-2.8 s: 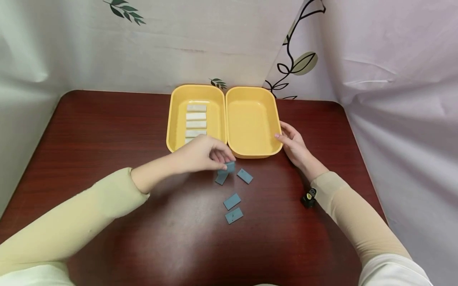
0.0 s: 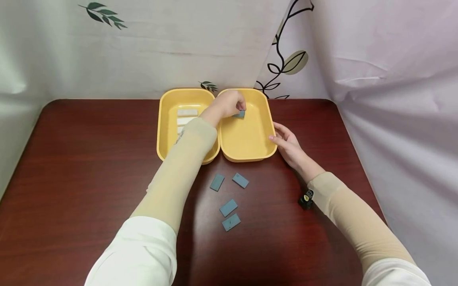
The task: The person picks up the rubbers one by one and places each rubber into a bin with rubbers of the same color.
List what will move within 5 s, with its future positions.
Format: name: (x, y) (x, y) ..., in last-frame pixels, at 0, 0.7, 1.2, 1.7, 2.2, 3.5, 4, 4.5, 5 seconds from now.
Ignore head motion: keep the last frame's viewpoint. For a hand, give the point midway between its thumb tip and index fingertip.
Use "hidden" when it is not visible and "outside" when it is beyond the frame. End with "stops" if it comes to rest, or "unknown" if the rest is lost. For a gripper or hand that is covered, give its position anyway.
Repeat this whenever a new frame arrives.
left hand: (238, 109) (236, 110) (237, 110) (237, 111) (237, 110) (239, 113) (227, 127) (218, 149) (217, 169)

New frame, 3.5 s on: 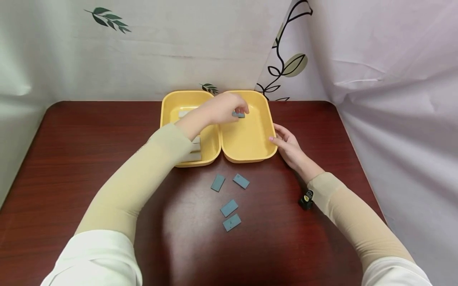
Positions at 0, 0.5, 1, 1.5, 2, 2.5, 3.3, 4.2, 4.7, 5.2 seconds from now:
blue-gray rectangular rubber: (218, 183) (218, 183) (218, 183) (218, 183) (218, 183) (219, 183) (218, 183) (218, 185) (221, 188) (225, 191)
left hand: (239, 115) (228, 128) (219, 149) (219, 170) (218, 181) (216, 183) (216, 183) (216, 186) (218, 188) (224, 191)

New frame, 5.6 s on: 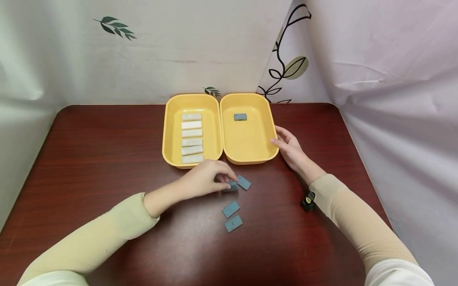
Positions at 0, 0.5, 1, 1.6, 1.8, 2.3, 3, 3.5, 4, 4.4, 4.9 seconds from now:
blue-gray rectangular rubber: (232, 187) (237, 161) (241, 142) (239, 130) (239, 126) (239, 121) (239, 121) stops
left hand: (230, 187) (236, 160) (242, 140) (240, 126) (240, 123) (240, 116) (239, 118) stops

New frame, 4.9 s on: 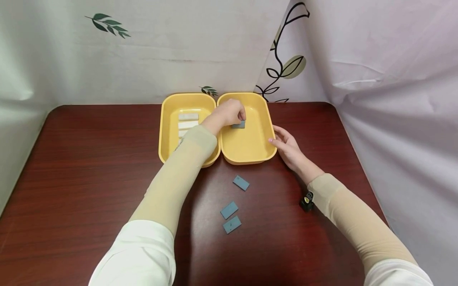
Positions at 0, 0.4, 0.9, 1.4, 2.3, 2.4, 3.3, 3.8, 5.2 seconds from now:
left hand: (238, 120) (238, 120) (238, 122) (238, 122) (239, 121) (239, 119) (235, 116) (235, 137) (241, 186)

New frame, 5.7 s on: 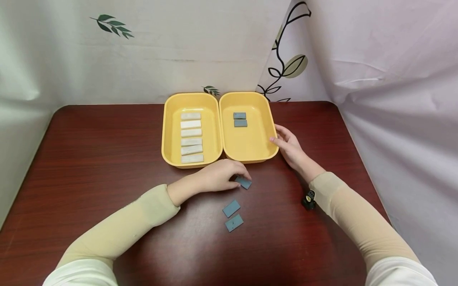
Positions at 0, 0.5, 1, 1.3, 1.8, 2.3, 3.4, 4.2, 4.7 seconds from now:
blue-gray rectangular rubber: (243, 182) (243, 182) (244, 183) (243, 184) (243, 184) (244, 186) (247, 150) (244, 127) (246, 122)
left hand: (243, 184) (242, 182) (242, 183) (242, 184) (240, 185) (242, 188) (246, 151) (243, 126) (244, 120)

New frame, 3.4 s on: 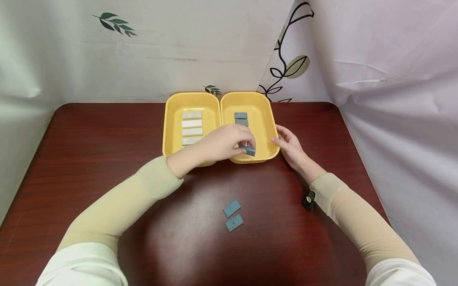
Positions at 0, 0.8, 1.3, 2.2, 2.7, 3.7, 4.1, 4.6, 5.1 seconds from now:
blue-gray rectangular rubber: (248, 150) (246, 127) (247, 122) (242, 122) (244, 127) (243, 130) stops
left hand: (247, 151) (244, 126) (245, 120) (240, 120) (242, 125) (241, 127) stops

